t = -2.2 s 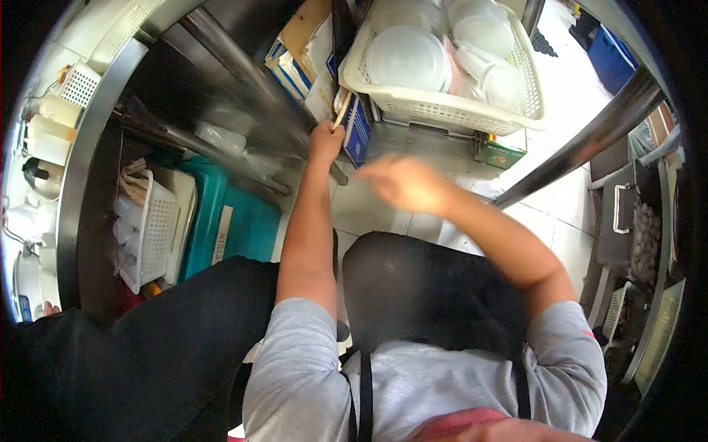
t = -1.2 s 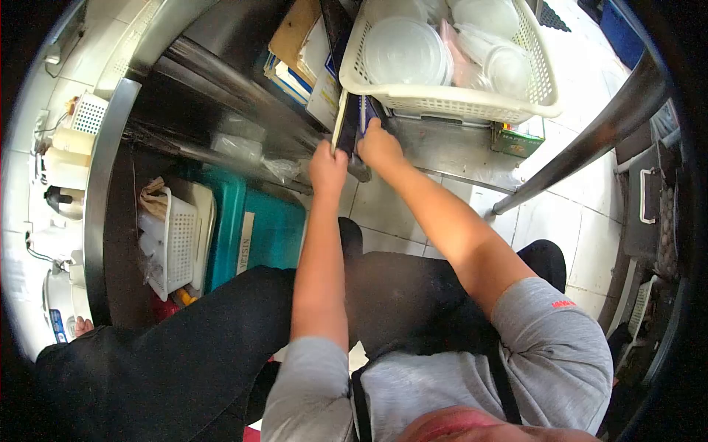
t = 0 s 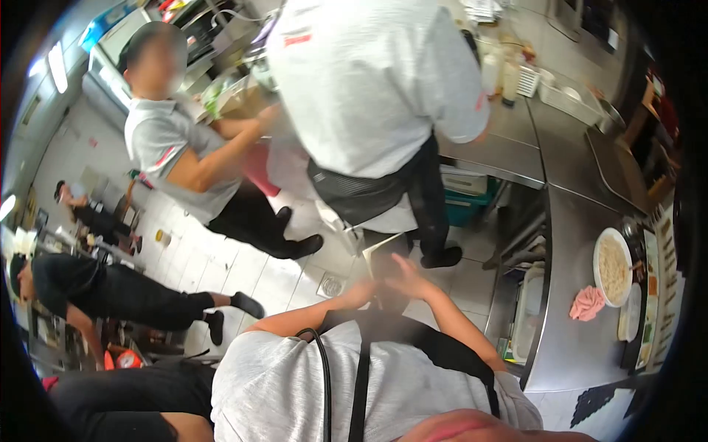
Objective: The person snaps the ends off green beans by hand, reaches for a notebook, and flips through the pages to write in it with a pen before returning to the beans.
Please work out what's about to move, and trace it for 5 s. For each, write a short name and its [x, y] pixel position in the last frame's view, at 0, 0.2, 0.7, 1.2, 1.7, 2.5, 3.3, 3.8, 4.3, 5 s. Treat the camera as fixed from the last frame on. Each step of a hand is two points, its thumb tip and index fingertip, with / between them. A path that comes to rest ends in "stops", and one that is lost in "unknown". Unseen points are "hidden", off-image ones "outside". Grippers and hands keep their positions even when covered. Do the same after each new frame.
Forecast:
lined notebook with dark cover: [384, 256] [365, 252] [264, 226] [286, 182] [299, 151] [286, 122] [316, 122] [305, 120] stops
left hand: [379, 281]/[384, 282] [361, 279]/[368, 277] [243, 224]/[251, 220] [238, 190]/[245, 180] [259, 139]/[267, 131] [268, 112]/[278, 117] [299, 100]/[304, 108] [282, 102]/[276, 98] [332, 126]/[322, 113] [318, 119]/[317, 118]
right hand: [386, 285]/[396, 252] [365, 276]/[381, 245] [264, 205]/[257, 213] [267, 162]/[254, 167] [296, 122]/[290, 130] [285, 104]/[280, 110] [429, 51]/[432, 48] [434, 41]/[440, 41] [416, 22]/[418, 26] [340, 96]/[343, 101]

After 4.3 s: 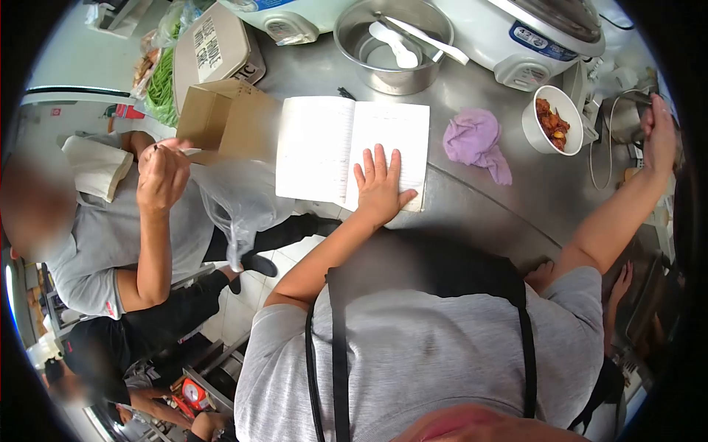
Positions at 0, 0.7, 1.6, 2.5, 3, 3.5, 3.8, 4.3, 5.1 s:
lined notebook with dark cover: [352, 152] [352, 152] [349, 152] [363, 155] [355, 149] [338, 134] [341, 158] [325, 173] [335, 163]
black ballpoint pen: hidden [464, 220] hidden hidden [428, 230] [395, 235] [410, 238] [359, 217] [446, 140]
left hand: [412, 194]/[394, 153] [384, 166]/[381, 161] [316, 141]/[340, 138] [289, 148]/[292, 146] [335, 208]/[333, 173] [300, 188]/[288, 156] [309, 197]/[310, 174] [331, 226]/[330, 201] [349, 212]/[343, 208]
right hand: [654, 96]/[646, 95] [450, 153]/[450, 157] [342, 198]/[367, 177] [434, 190]/[435, 187] [405, 171]/[411, 176] [374, 171]/[374, 166] [399, 183]/[401, 179] [371, 148]/[362, 143] [468, 125]/[418, 125]

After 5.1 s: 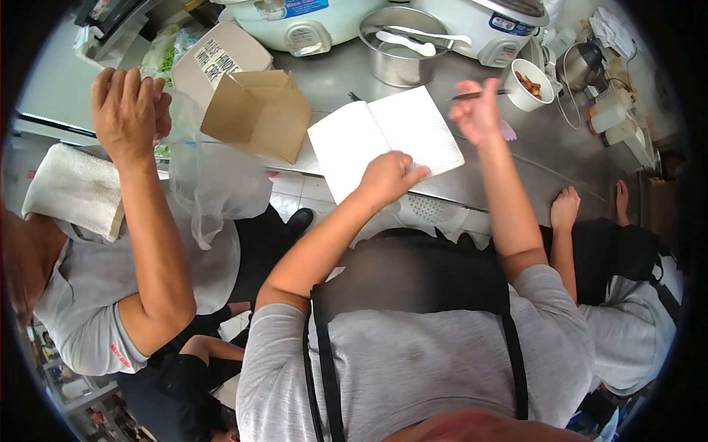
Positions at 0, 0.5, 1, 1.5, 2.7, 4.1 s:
black ballpoint pen: [481, 94] [416, 115] [399, 93] [397, 97] [402, 101] [407, 108]
left hand: [419, 172]/[409, 173] [396, 151]/[389, 129] [390, 146]/[386, 127] unknown
right hand: [493, 80]/[459, 87] [397, 108]/[392, 107] [376, 99]/[385, 101] [377, 105]/[384, 106] [380, 107]/[388, 110] [384, 112]/[393, 116]

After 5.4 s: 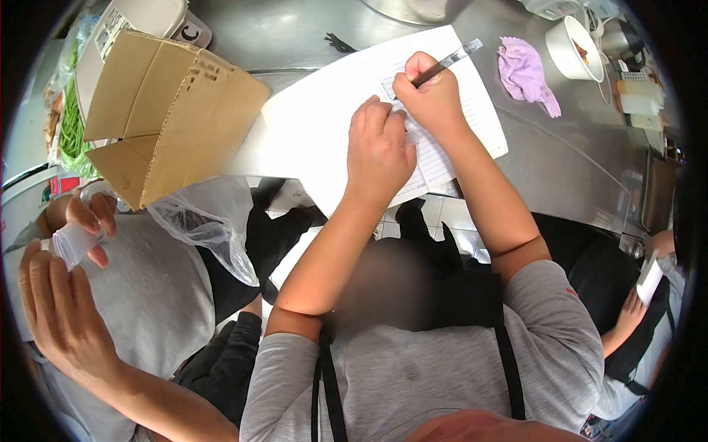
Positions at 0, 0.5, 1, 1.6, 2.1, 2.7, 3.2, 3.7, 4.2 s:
lined notebook with dark cover: [385, 119] [385, 119] [385, 119] [385, 119] [385, 119] [385, 119] [391, 113] [434, 119] hidden
black ballpoint pen: [440, 66] [438, 66] [496, 72] hidden hidden [500, 103] [496, 89] [585, 145] hidden
left hand: [397, 135]/[403, 116] [397, 135]/[402, 115] [398, 135]/[404, 117] [401, 135]/[404, 120] [399, 134]/[404, 120] [400, 136]/[405, 123] [397, 135]/[404, 122] [303, 233]/[298, 217] [146, 290]/[156, 283]
right hand: [399, 78]/[411, 82] [401, 78]/[414, 83] [465, 43]/[455, 38] unknown

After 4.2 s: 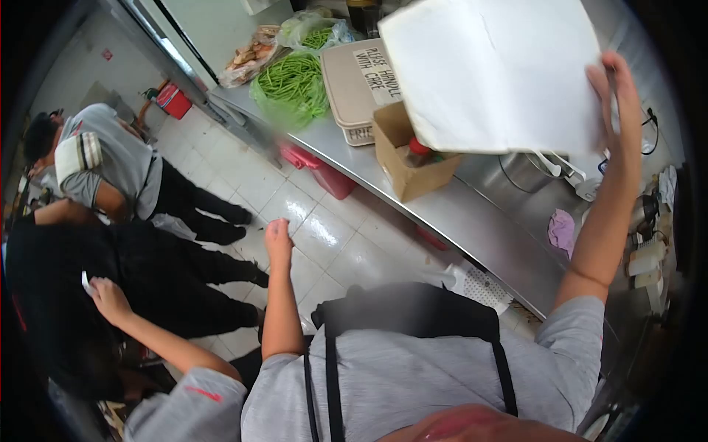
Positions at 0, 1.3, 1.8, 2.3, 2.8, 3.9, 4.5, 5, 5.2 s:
lined notebook with dark cover: [498, 77] [367, 70] stops
black ballpoint pen: [613, 102] [356, 40] [338, 55] [380, 77] stops
left hand: [281, 218]/[287, 222] [329, 34]/[332, 36] [293, 36]/[303, 27] [295, 74]/[298, 77] [286, 52]/[291, 55] [282, 62]/[281, 67] [288, 68]/[292, 70] [285, 58]/[285, 61] [284, 45]/[284, 48]
right hand: [590, 65]/[594, 57] [358, 44]/[372, 49] [328, 62]/[341, 70] [301, 63]/[307, 64] [282, 64]/[286, 64] [286, 62]/[289, 61] [301, 62]/[304, 66] [293, 50]/[293, 54] [290, 64]/[293, 69]

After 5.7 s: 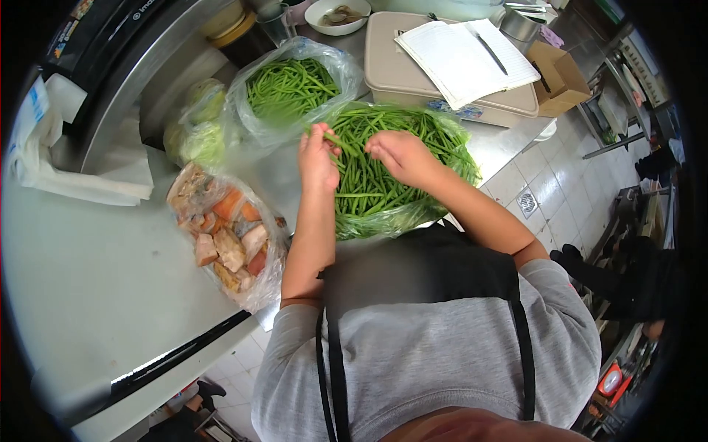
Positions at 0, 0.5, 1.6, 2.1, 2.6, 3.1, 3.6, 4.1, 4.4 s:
lined notebook with dark cover: [467, 61] [467, 61] [467, 61] [467, 61] [467, 61] [473, 69] [485, 90] [474, 92] [474, 93]
black ballpoint pen: [490, 52] [490, 52] [490, 52] [490, 52] [490, 47] [508, 33] [468, 20] stops
green bean: [341, 143] [372, 133] [285, 123] hidden hidden hidden hidden hidden hidden
left hand: [317, 122]/[323, 126] [368, 139]/[372, 139] [297, 112]/[310, 117] [297, 93]/[274, 84] [454, 115]/[451, 77] [479, 115]/[482, 97] [508, 98]/[490, 75] [490, 86]/[471, 68] [489, 86]/[472, 69]
right hand: [377, 154]/[371, 151] [374, 129]/[373, 128] [404, 103]/[398, 109] [411, 129]/[406, 119] [494, 59]/[505, 65] [495, 32]/[488, 32] [452, 36]/[455, 39] stops

